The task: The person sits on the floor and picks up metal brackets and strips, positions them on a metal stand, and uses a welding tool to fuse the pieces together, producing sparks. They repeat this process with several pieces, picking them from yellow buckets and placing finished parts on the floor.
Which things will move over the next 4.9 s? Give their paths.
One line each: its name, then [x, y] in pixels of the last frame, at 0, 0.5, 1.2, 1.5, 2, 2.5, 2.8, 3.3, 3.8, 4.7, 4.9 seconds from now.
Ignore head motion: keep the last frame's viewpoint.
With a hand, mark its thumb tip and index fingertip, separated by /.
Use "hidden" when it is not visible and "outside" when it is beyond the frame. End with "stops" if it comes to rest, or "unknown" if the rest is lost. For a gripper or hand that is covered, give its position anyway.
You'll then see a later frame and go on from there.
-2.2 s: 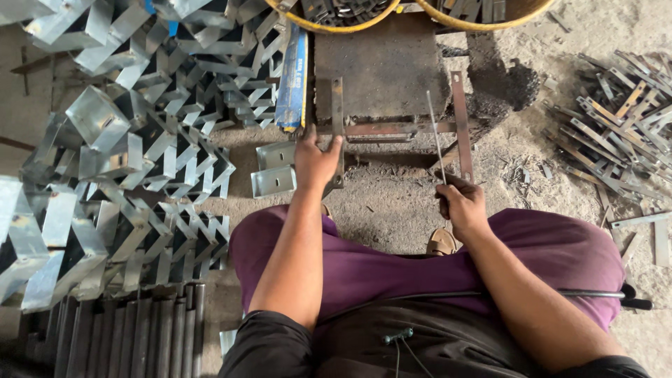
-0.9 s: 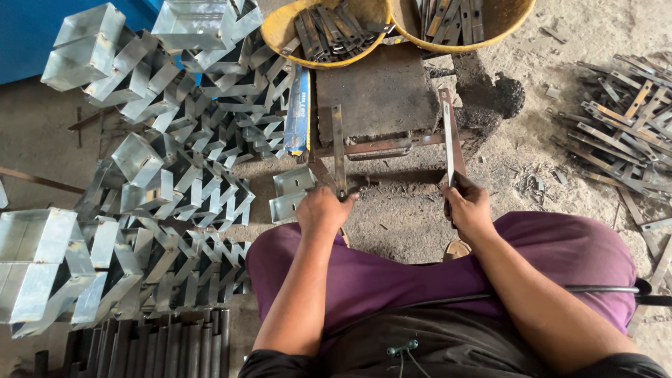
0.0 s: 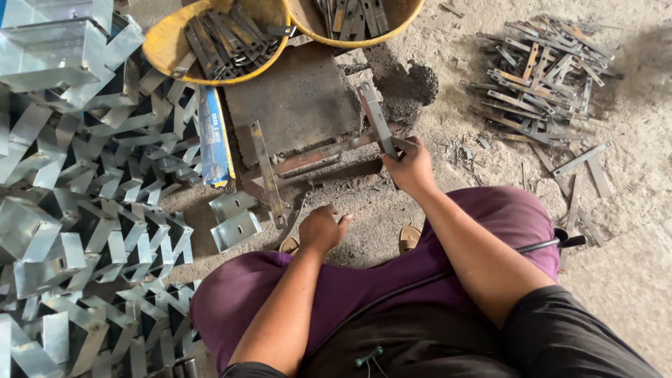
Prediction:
perforated steel crossbar strip: hidden hidden hidden hidden hidden hidden hidden [391, 8] [382, 36] [335, 142] [312, 146]
left hand: [351, 218]/[336, 213] [348, 218]/[338, 212] [348, 218]/[336, 213] [349, 218]/[336, 213] [350, 220]/[337, 214] [372, 218]/[360, 212] [379, 220]/[370, 214] [377, 217]/[369, 208] [377, 199]/[378, 197] [322, 161]/[324, 148] [316, 152]/[317, 137]
right hand: [385, 156]/[391, 141] [385, 157]/[391, 142] [380, 159]/[394, 140] [403, 174]/[419, 168] [401, 195]/[420, 196] [400, 104]/[405, 86] [384, 41]/[399, 35] [401, 28]/[407, 17] [404, 75]/[416, 38] [347, 223]/[339, 204] [349, 228]/[340, 210]

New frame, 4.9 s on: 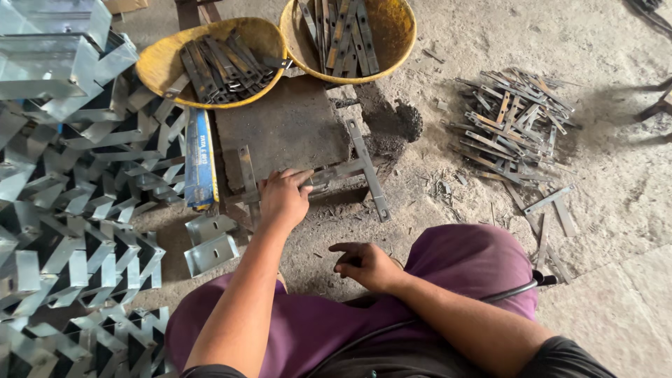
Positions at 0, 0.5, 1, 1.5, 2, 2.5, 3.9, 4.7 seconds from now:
perforated steel crossbar strip: [304, 181] [310, 183] [316, 183] [321, 181] [320, 183] [319, 181] [317, 170] [314, 171]
black welding electrode holder with cable: [543, 279] [543, 279] [543, 279] hidden hidden hidden [586, 191] [464, 205]
left hand: [309, 188]/[310, 172] [313, 188]/[316, 175] [317, 192]/[317, 174] [285, 197]/[287, 168] [277, 192]/[288, 165] [308, 203]/[303, 164] [328, 203]/[319, 168] [323, 200]/[313, 165]
right hand: [340, 269]/[330, 248] [336, 269]/[327, 250] [343, 267]/[334, 248] [372, 175]/[356, 148] [369, 178]/[354, 156] [422, 171]/[429, 137] [551, 192]/[573, 171] [429, 220]/[451, 199]

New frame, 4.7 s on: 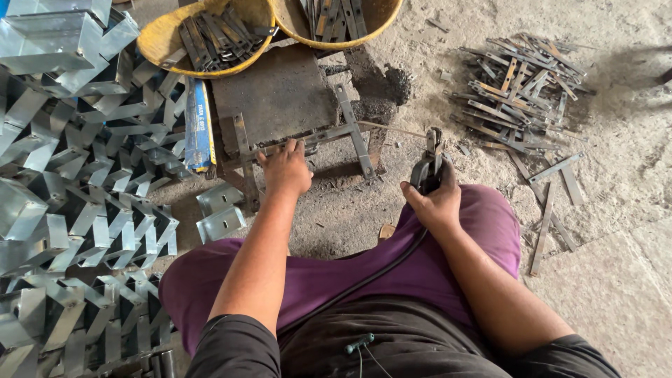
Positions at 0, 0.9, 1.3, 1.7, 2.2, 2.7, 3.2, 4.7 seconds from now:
black welding electrode holder with cable: [429, 163] [431, 163] [429, 161] [427, 161] [426, 160] [420, 164] [423, 163] [221, 240]
right hand: [406, 184]/[430, 164] [405, 182]/[424, 163] [405, 183]/[423, 165] [405, 183]/[426, 161] [403, 180]/[421, 159] [396, 187]/[422, 166] [400, 187]/[424, 165] [243, 251]/[226, 233]

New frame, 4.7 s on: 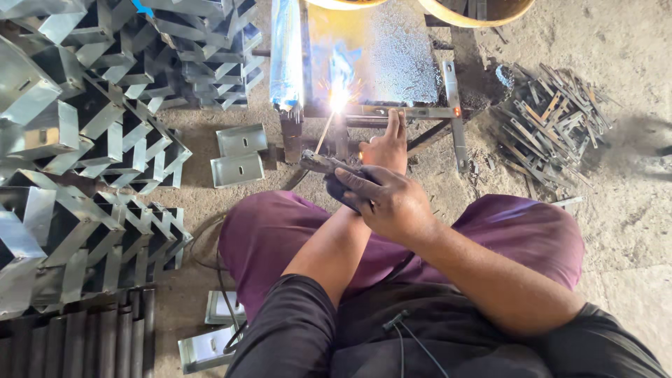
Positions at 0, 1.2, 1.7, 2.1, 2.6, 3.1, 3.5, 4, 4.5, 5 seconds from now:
dark flat steel strip with end holes: [339, 113] [339, 113] [339, 113] [339, 113] [339, 113] [339, 113] [319, 105] [371, 82] [385, 115] [384, 110]
gray flat steel strip with end holes: [456, 116] [456, 116] [456, 116] [456, 116] [456, 116] [456, 116] [433, 124] [467, 101] [364, 9] [370, 5]
perforated steel crossbar strip: [397, 111] [399, 112] [396, 113] [395, 112] [393, 112] [388, 113] [372, 112] [409, 92] [367, 61] [368, 52]
black welding electrode holder with cable: [338, 178] [337, 181] [333, 182] [331, 181] [333, 180] [506, 143] [512, 179] [508, 168] [469, 157] [457, 152]
left hand: [392, 152]/[397, 110] [396, 144]/[401, 110] [396, 144]/[400, 112] [392, 148]/[398, 113] [389, 148]/[395, 110] [388, 138]/[388, 121] [382, 112]/[379, 114] [405, 101]/[410, 93] [372, 71]/[375, 62] [375, 68]/[374, 56]
right hand: [345, 199]/[338, 172] [348, 201]/[339, 177] [344, 203]/[332, 178] [343, 202]/[332, 179] [343, 198]/[335, 175] [536, 133]/[505, 125] [539, 165]/[522, 166] [503, 159]/[513, 154] [449, 173]/[483, 139] [438, 173]/[470, 138]

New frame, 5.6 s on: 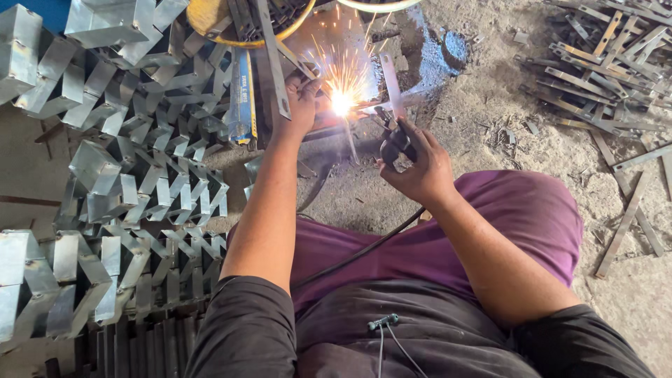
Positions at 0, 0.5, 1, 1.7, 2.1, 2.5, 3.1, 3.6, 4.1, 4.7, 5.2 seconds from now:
dark flat steel strip with end holes: [345, 116] [345, 117] [345, 118] [346, 114] [226, 108] [229, 77] [257, 55] [269, 51] stops
gray flat steel strip with end holes: [272, 53] [270, 53] [273, 54] [259, 69] [336, 81] [348, 117] [355, 115] stops
perforated steel crossbar strip: [307, 72] [305, 72] [306, 73] [300, 86] [276, 92] [287, 93] [304, 75] [307, 68] stops
black welding electrode holder with cable: [397, 140] [400, 138] [399, 137] [437, 117] [447, 114] [417, 134] [405, 135] [403, 134] [405, 133] stops
left hand: [318, 80]/[315, 71] [317, 82]/[314, 73] [318, 80]/[314, 69] [311, 93]/[310, 86] [293, 98]/[303, 87] [310, 101]/[312, 99] [328, 89]/[325, 90] [329, 87]/[328, 84] [331, 87]/[329, 86] [336, 100]/[329, 89] [331, 90]/[329, 88]
right hand: [384, 166]/[403, 119] [385, 164]/[407, 117] [383, 163]/[406, 118] [410, 140]/[446, 99] [421, 130]/[461, 98] [397, 156]/[426, 116] [389, 161]/[411, 121] [387, 159]/[408, 119] [390, 158]/[411, 118] [391, 157]/[414, 116] [391, 156]/[415, 113]

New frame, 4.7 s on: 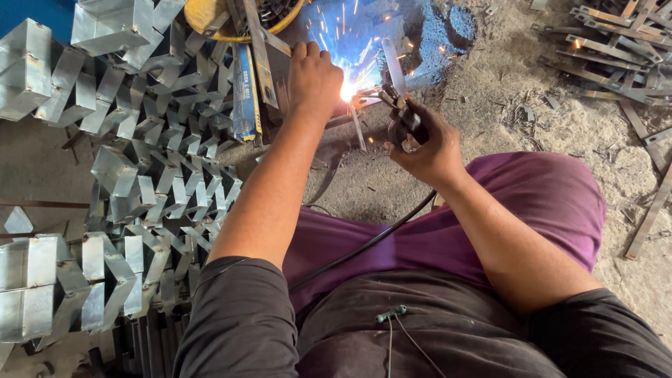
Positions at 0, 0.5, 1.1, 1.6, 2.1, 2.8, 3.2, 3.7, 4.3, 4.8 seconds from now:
dark flat steel strip with end holes: [258, 44] [255, 43] [216, 93] outside outside hidden hidden hidden hidden hidden
gray flat steel strip with end holes: [352, 103] [350, 102] [359, 104] [610, 75] outside hidden hidden hidden hidden hidden
perforated steel crossbar strip: [301, 60] [299, 59] [288, 92] outside outside hidden hidden hidden hidden hidden
black welding electrode holder with cable: [405, 119] [406, 116] [639, 146] [601, 226] [622, 238] hidden hidden hidden hidden outside
left hand: [331, 90]/[324, 80] [326, 80]/[323, 78] [306, 102]/[317, 85] outside [424, 140]/[424, 130] [432, 182]/[432, 163] [429, 178]/[432, 158] [421, 176]/[419, 168] [409, 160]/[415, 162] [374, 129]/[392, 135]
right hand: [388, 145]/[409, 100] [389, 144]/[411, 98] [659, 123]/[629, 122] [603, 205]/[579, 199] [618, 226]/[603, 234] [392, 73]/[406, 59] [288, 13]/[299, 0] [273, 0]/outside outside [416, 154]/[417, 139]

